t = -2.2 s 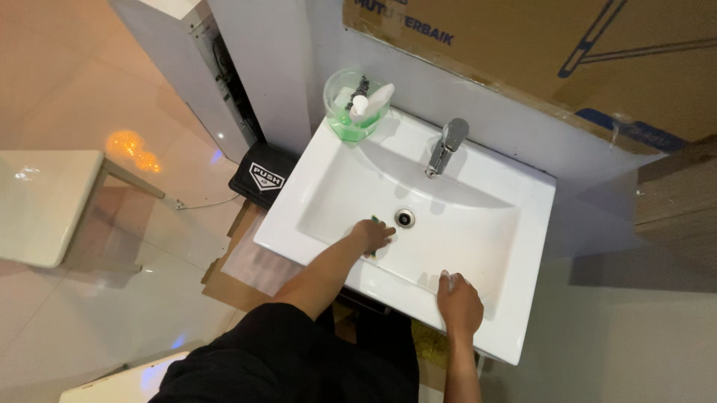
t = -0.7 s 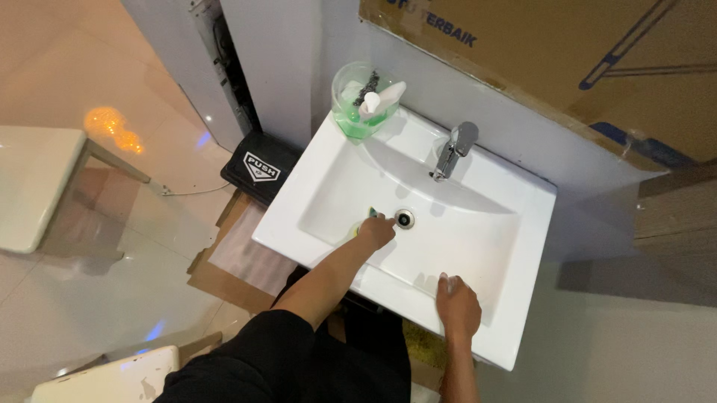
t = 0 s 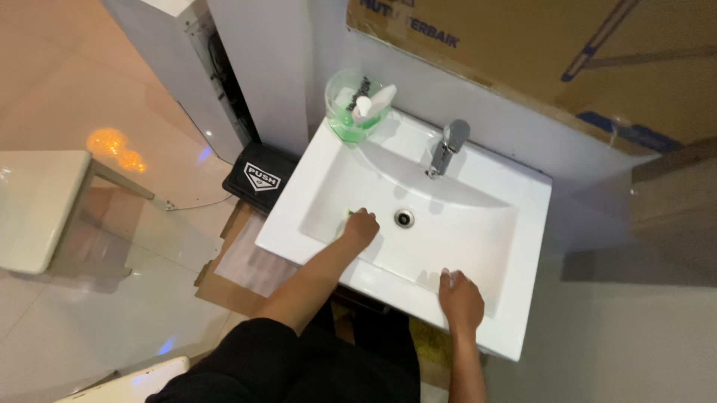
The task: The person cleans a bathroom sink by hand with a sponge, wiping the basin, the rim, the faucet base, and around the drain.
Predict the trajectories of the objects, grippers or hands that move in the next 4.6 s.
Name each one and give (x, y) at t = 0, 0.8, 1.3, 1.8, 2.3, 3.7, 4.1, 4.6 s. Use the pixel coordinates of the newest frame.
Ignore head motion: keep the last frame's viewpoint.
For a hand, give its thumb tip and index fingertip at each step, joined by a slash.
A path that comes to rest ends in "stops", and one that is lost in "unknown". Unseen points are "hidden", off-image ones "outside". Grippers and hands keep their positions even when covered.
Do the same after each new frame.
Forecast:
green and yellow sponge: (355, 218) (348, 209) (369, 245) (347, 212) (339, 230) (333, 211) (338, 199) (336, 189)
left hand: (366, 232)/(368, 227) (356, 223)/(357, 220) (369, 250)/(368, 239) (356, 234)/(358, 222) (337, 231)/(338, 223) (325, 215)/(334, 206) (333, 204)/(344, 186) (315, 224)/(322, 205)

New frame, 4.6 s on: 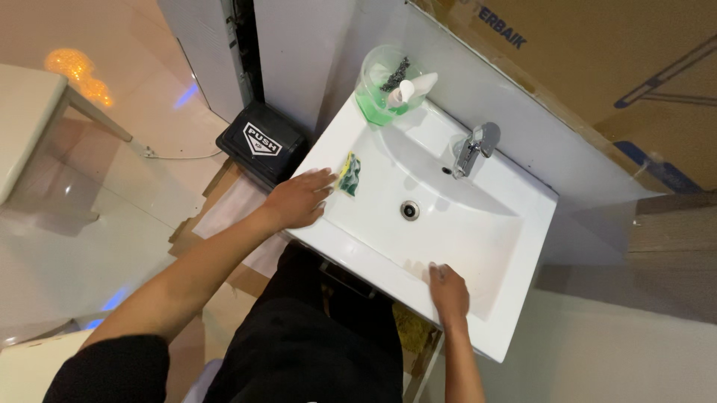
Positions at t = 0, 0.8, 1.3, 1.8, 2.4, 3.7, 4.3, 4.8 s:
green and yellow sponge: (350, 175) (360, 193) (374, 234) (378, 198) (391, 228) (414, 217) (413, 214) (426, 222)
left hand: (323, 209)/(332, 190) (324, 198)/(335, 175) (327, 194)/(337, 173) (327, 192)/(337, 171) (328, 193)/(338, 174) (332, 189)/(340, 172) stops
right hand: (433, 266)/(434, 274) (354, 202)/(364, 184) (366, 241)/(380, 221) (369, 216)/(377, 191) (399, 249)/(387, 227) (406, 234)/(417, 224) (406, 229)/(414, 216) (415, 238)/(427, 224)

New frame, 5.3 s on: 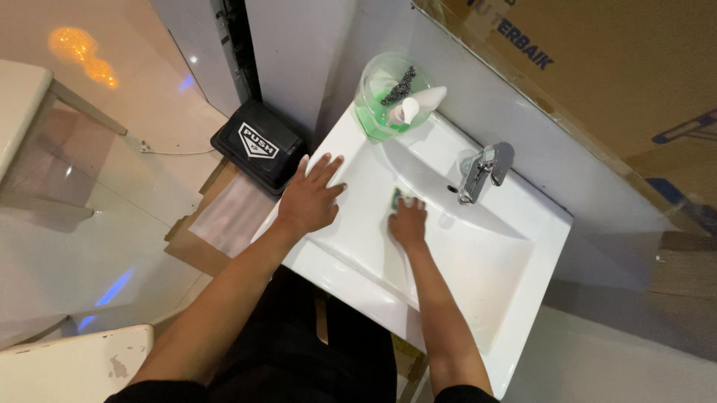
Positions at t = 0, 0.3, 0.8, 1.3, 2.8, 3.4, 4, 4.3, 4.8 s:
green and yellow sponge: (399, 200) (381, 222) (402, 205) (367, 182) (417, 200) (429, 246) (383, 274) (407, 298) (428, 303)
left hand: (334, 206)/(342, 187) (334, 206)/(342, 186) (335, 207)/(342, 186) (333, 206)/(340, 187) (342, 200)/(352, 182) (356, 209)/(359, 193) (367, 269)/(355, 263) (391, 280)/(374, 279) (411, 297)/(390, 294)
right hand: (395, 214)/(403, 198) (383, 240)/(383, 220) (396, 223)/(404, 204) (363, 199)/(370, 173) (411, 216)/(418, 202) (423, 261)/(427, 256) (394, 284)/(389, 278) (400, 313)/(405, 297) (429, 313)/(434, 305)

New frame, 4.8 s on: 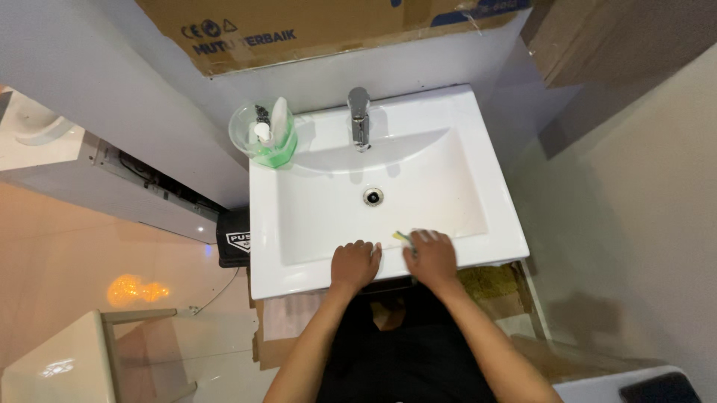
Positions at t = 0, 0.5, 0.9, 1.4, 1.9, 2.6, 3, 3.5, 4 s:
green and yellow sponge: (406, 241) (406, 246) (422, 241) (394, 249) (459, 241) (397, 248) (419, 242) (418, 240) (365, 248)
left hand: (379, 247)/(368, 257) (378, 259)/(369, 258) (378, 261)/(368, 262) (375, 261)/(363, 263) (373, 260)/(361, 266) (372, 259)/(361, 265) (363, 263)/(353, 256) (343, 258)/(333, 264) (345, 256)/(334, 261)
right hand: (409, 247)/(414, 239) (409, 262)/(405, 244) (425, 247)/(431, 235) (398, 262)/(399, 243) (464, 249)/(462, 235) (397, 261)/(401, 244) (421, 256)/(423, 239) (420, 251)/(424, 236) (368, 262)/(371, 243)

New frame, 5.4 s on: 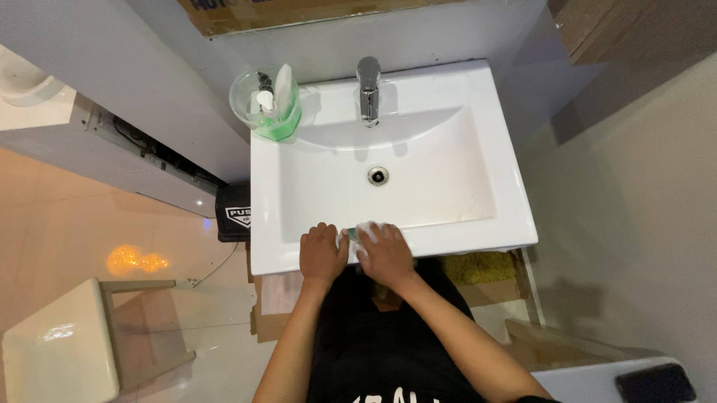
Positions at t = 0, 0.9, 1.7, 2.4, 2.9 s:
green and yellow sponge: (354, 234) (386, 227) (386, 226) (326, 238) (326, 239)
left hand: (345, 231)/(336, 240) (346, 233)/(338, 241) (391, 236)/(380, 222) (333, 240)/(319, 226) (336, 242)/(320, 226)
right hand: (360, 250)/(360, 228) (391, 238)/(395, 221) (407, 214)/(399, 207) (396, 217)/(405, 228) (393, 217)/(403, 230)

